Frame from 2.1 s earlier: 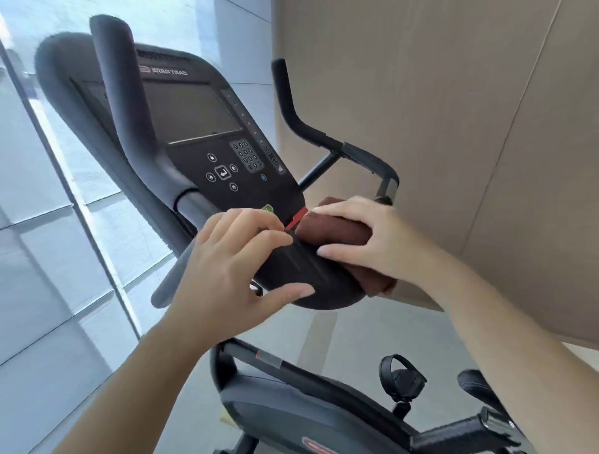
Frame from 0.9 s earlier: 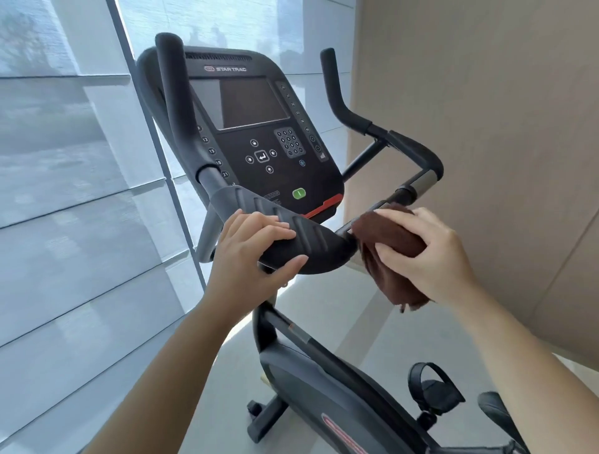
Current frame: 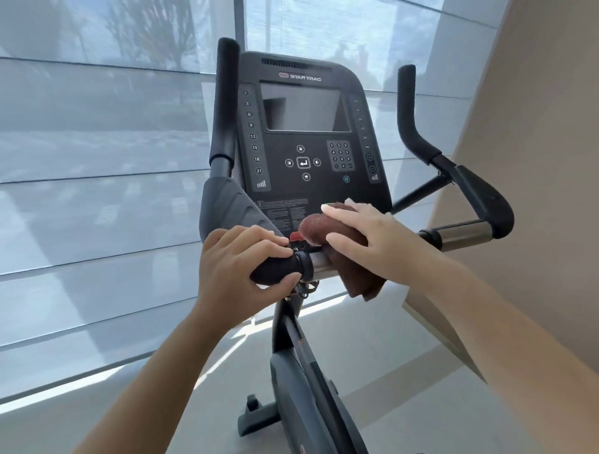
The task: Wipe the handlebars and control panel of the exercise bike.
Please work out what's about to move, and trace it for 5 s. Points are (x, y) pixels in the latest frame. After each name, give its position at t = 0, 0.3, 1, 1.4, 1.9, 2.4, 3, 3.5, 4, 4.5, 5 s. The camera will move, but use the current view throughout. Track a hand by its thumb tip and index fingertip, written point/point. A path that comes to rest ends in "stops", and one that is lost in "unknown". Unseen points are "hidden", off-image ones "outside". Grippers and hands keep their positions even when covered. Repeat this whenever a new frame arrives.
brown cleaning cloth: (343, 243) (330, 250) (375, 242) (363, 252) (379, 253) (349, 257) (429, 239) (428, 238) (424, 242) (458, 239) (475, 232)
left hand: (298, 268)/(288, 255) (300, 266)/(287, 255) (299, 264)/(285, 255) (297, 266)/(285, 256) (296, 265)/(284, 255) (295, 268)/(284, 253) (394, 257)/(382, 241) (373, 256)/(372, 247) (369, 253)/(371, 246) (380, 248)/(381, 245) (410, 250)/(419, 241)
right hand: (329, 234)/(320, 204) (309, 242)/(295, 222) (381, 230)/(376, 208) (346, 259)/(355, 236) (368, 255)/(380, 235) (347, 253)/(341, 228) (421, 232)/(408, 211) (426, 231)/(411, 209) (406, 244)/(415, 227) (454, 236)/(455, 217) (473, 225)/(461, 204)

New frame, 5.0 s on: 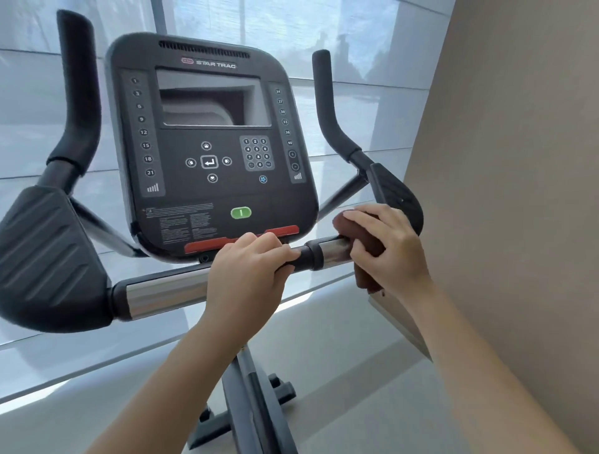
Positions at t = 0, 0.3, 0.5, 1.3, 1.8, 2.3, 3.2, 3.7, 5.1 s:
brown cleaning cloth: (363, 243) (338, 249) (370, 237) (334, 251) (337, 256) (320, 255) outside hidden outside
left hand: (285, 268)/(293, 258) (284, 267)/(294, 259) (284, 267)/(292, 256) (288, 265)/(296, 252) (290, 264)/(298, 249) (288, 267)/(298, 253) outside outside outside
right hand: (361, 236)/(349, 212) (327, 246)/(313, 218) (352, 218)/(343, 206) (319, 257)/(326, 234) (311, 264)/(323, 246) (302, 255)/(310, 235) outside outside outside

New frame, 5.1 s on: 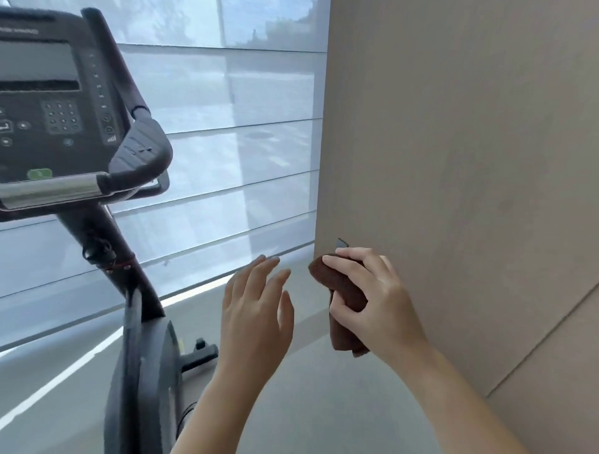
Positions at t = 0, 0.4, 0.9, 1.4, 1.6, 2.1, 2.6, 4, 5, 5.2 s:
brown cleaning cloth: (343, 298) (271, 233) (204, 180) (145, 141) (143, 152) (139, 156) (141, 138) (145, 144) (168, 127) (172, 143)
left hand: (281, 299)/(285, 275) (226, 240)/(224, 225) (160, 204)/(155, 189) (117, 171)/(106, 161) (111, 176)/(99, 172) (109, 177)/(98, 174) (109, 176)/(100, 173) (110, 177)/(100, 174) (118, 177)/(102, 175) (118, 166)/(102, 174)
right hand: (338, 291)/(326, 258) (266, 230)/(251, 207) (197, 179)/(179, 159) (134, 141)/(113, 119) (131, 148)/(112, 131) (132, 154)/(107, 139) (125, 149)/(108, 117) (144, 150)/(116, 130) (169, 130)/(152, 102) (172, 146)/(156, 115)

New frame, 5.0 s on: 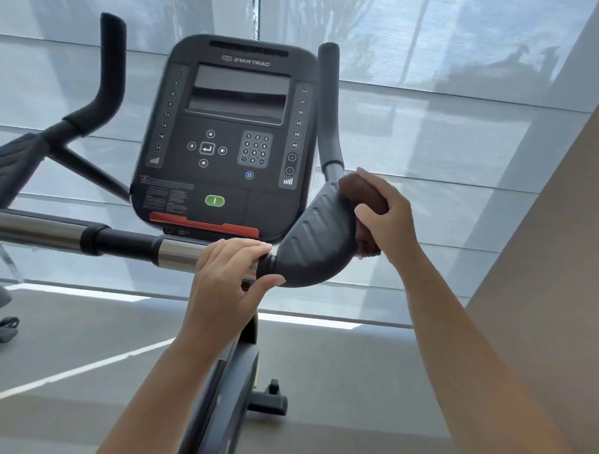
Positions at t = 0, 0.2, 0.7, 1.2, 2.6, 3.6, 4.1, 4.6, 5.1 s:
brown cleaning cloth: (365, 204) (367, 236) (361, 201) (363, 243) (355, 258) (374, 186) (361, 99) (352, 116) (353, 152)
left hand: (283, 271)/(266, 253) (290, 263)/(266, 251) (294, 265)/(266, 251) (286, 268)/(266, 254) (280, 275)/(266, 253) (331, 170)/(322, 147) (330, 161)/(331, 138) (328, 161)/(332, 134) (329, 161)/(331, 139)
right hand: (364, 207)/(359, 168) (363, 238)/(362, 193) (348, 190)/(352, 163) (351, 233)/(367, 199) (348, 249)/(364, 210) (362, 183)/(377, 149) (353, 102)/(364, 70) (343, 119)/(345, 90) (343, 155)/(347, 126)

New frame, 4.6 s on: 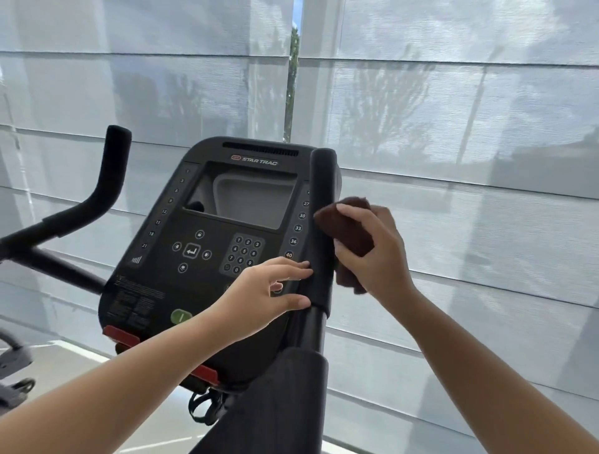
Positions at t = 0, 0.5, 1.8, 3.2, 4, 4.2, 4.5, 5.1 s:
brown cleaning cloth: (348, 236) (347, 288) (338, 265) (305, 234) (308, 248) (314, 264) (337, 306) (348, 352)
left hand: (309, 298)/(316, 261) (309, 299)/(314, 268) (305, 302)/(303, 284) (304, 302)/(307, 282) (296, 305)/(301, 294) (271, 299)/(272, 287) (287, 292)/(288, 267) (310, 310)/(311, 281)
right hand: (337, 239)/(337, 204) (334, 288)/(337, 252) (329, 271)/(317, 233) (297, 248)/(285, 226) (294, 262)/(281, 244) (297, 275)/(283, 251) (319, 285)/(309, 254) (333, 330)/(338, 292)

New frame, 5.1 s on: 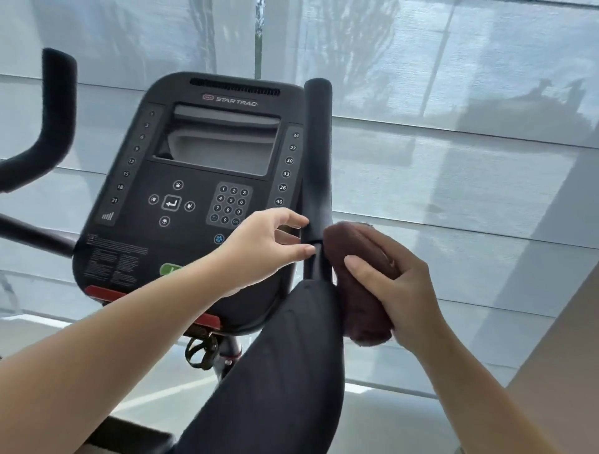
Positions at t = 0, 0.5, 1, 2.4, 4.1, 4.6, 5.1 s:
brown cleaning cloth: (360, 279) (357, 277) (347, 239) (348, 162) (316, 132) (322, 186) (329, 246)
left hand: (317, 248)/(314, 220) (314, 256)/(313, 221) (318, 258)/(311, 225) (331, 222)/(345, 197) (315, 235)/(307, 204) (318, 232)/(312, 203) (317, 263)/(328, 228)
right hand: (345, 261)/(348, 226) (334, 277)/(342, 235) (338, 230)/(347, 204) (346, 155)/(350, 130) (322, 126)/(314, 105) unknown

